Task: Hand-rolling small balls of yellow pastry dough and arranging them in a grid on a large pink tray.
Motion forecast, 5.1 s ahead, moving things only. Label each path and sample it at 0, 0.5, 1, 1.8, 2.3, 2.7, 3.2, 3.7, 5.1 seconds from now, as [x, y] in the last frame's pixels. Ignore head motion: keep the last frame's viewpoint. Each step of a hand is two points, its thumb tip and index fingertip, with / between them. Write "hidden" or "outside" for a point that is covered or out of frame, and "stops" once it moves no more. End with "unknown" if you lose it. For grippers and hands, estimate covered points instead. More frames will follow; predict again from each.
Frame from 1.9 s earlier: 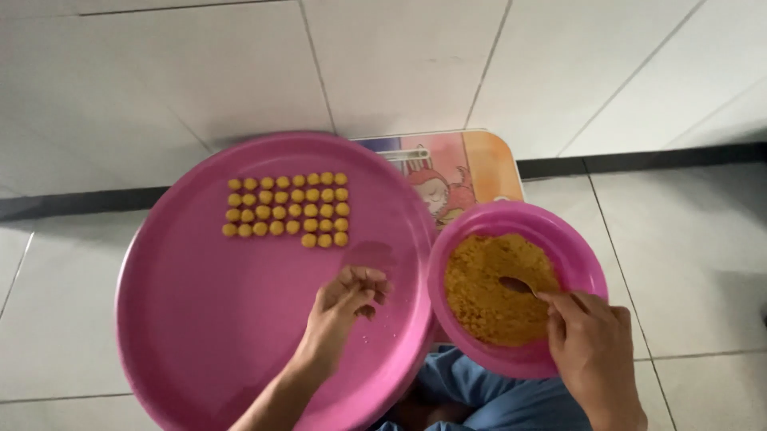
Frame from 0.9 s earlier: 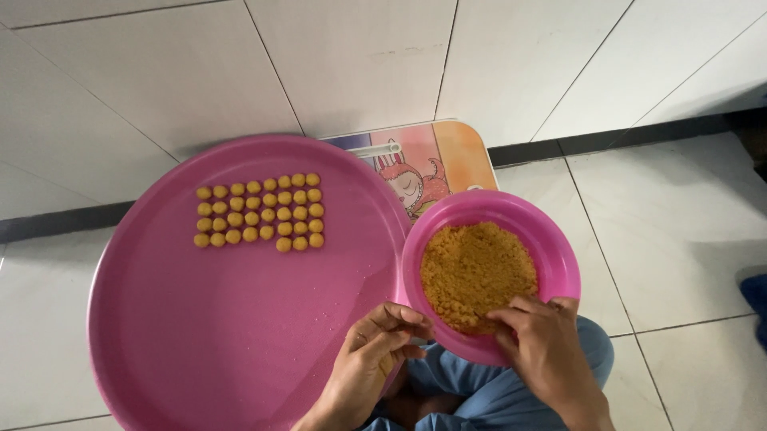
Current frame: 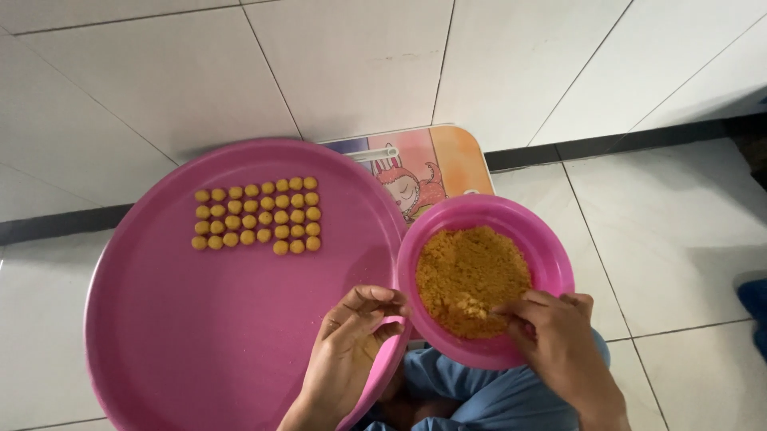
small metal spoon: [491, 314] [495, 294] [485, 309] [496, 304] [535, 296] [500, 308] [477, 304] [471, 306] hidden
small ball of yellow dough: hidden hidden hidden [473, 298] [509, 290] [477, 298] [464, 298] [460, 304] [461, 305]
left hand: [380, 311]/[392, 298] [372, 316]/[380, 298] [364, 315]/[374, 304] [377, 295]/[387, 277] [462, 265]/[483, 246] [468, 259]/[491, 244] [465, 249]/[479, 232] [466, 245]/[470, 224] [472, 264]/[472, 232]
right hand: [504, 319]/[491, 312] [534, 328]/[516, 300] [497, 315]/[488, 307] [512, 312]/[503, 305] [560, 306]/[543, 302] [523, 330]/[511, 310] [508, 343]/[490, 319] [499, 354]/[479, 328] [464, 322]/[481, 327]

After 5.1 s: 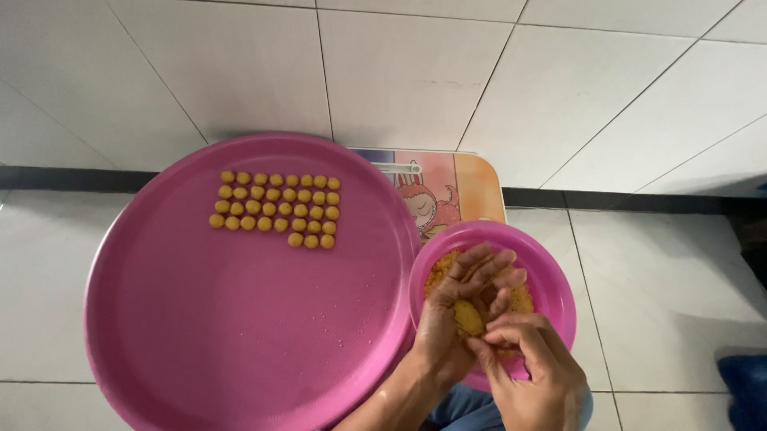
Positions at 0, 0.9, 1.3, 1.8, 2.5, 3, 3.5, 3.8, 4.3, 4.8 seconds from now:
left hand: [484, 281]/[489, 250] [494, 290]/[496, 262] [499, 300]/[493, 282] [488, 275]/[495, 254] [478, 271]/[489, 254] [486, 284]/[497, 268] [485, 284]/[495, 268] [473, 269]/[499, 251] [479, 276]/[494, 254] [491, 291]/[503, 285]
right hand: [470, 334]/[487, 340] [468, 331]/[467, 319] [471, 320]/[470, 322] [471, 319]/[474, 310] [476, 328]/[479, 302] [470, 325]/[468, 317] [466, 318]/[469, 306] [481, 322]/[479, 300] [465, 337]/[474, 305] [470, 322]/[470, 317]

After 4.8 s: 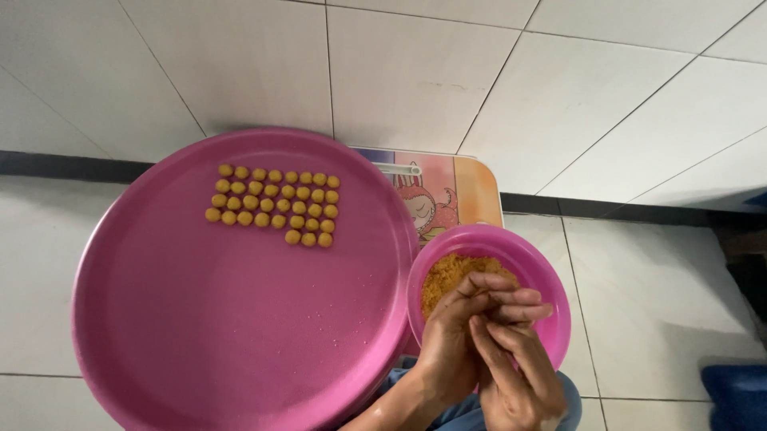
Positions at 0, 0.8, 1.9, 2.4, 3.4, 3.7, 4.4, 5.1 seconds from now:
small ball of yellow dough: [469, 319] [471, 321] [490, 319] [470, 325] [469, 328] [469, 327] [468, 325] [469, 317]
left hand: [494, 296]/[506, 290] [488, 287]/[503, 265] [468, 266]/[522, 265] [486, 284]/[514, 272] [485, 289]/[507, 279] [480, 297]/[501, 281] [480, 291]/[500, 281] [476, 283]/[500, 273]
right hand: [474, 326]/[474, 321] [468, 347]/[479, 314] [491, 334]/[497, 308] [475, 329]/[471, 314] [472, 340]/[475, 322] [472, 332]/[479, 322] [471, 337]/[473, 317] [475, 333]/[479, 306]

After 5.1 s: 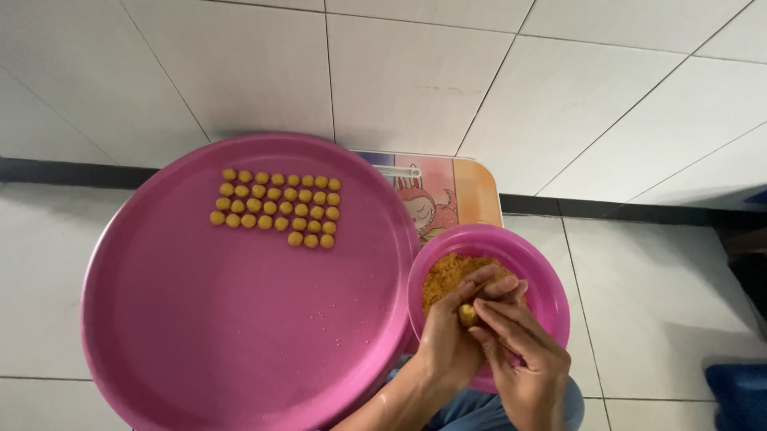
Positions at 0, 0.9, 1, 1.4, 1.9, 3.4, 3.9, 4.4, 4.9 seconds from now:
right hand: [474, 330]/[477, 304] [480, 333]/[478, 308] [478, 331]/[473, 308] [468, 330]/[475, 309] [477, 330]/[471, 308] [464, 334]/[473, 313] [472, 332]/[470, 312] [460, 334]/[464, 308] [460, 340]/[466, 316]

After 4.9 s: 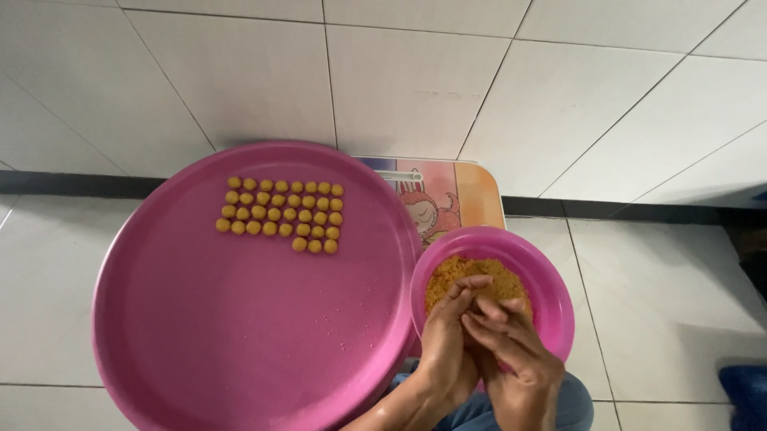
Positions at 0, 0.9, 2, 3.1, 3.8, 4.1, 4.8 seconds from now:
left hand: [469, 290]/[487, 281] [469, 296]/[496, 283] [469, 288]/[491, 275] [477, 300]/[498, 282] [476, 291]/[512, 280] [480, 290]/[500, 258] [476, 288]/[497, 271]
right hand: [463, 342]/[468, 318] [466, 340]/[460, 324] [471, 337]/[473, 318] [460, 337]/[471, 330] [496, 323]/[491, 303] [500, 317]/[496, 310] [470, 330]/[466, 317]

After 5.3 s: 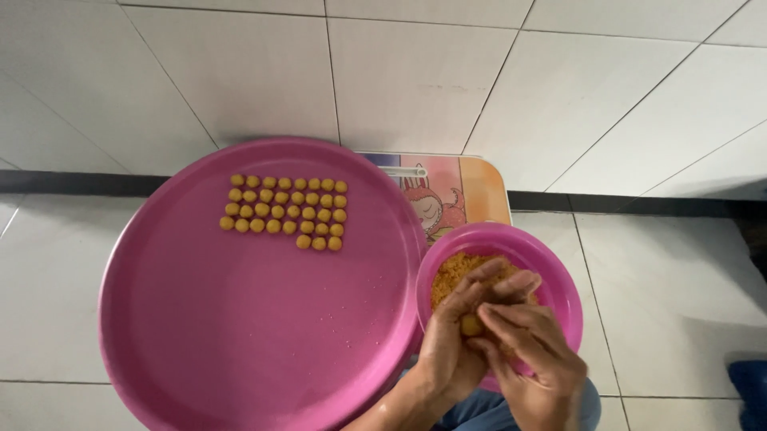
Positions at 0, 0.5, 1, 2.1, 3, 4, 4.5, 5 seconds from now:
left hand: [481, 283]/[504, 264] [488, 306]/[496, 274] [484, 287]/[494, 265] [484, 284]/[502, 272] stops

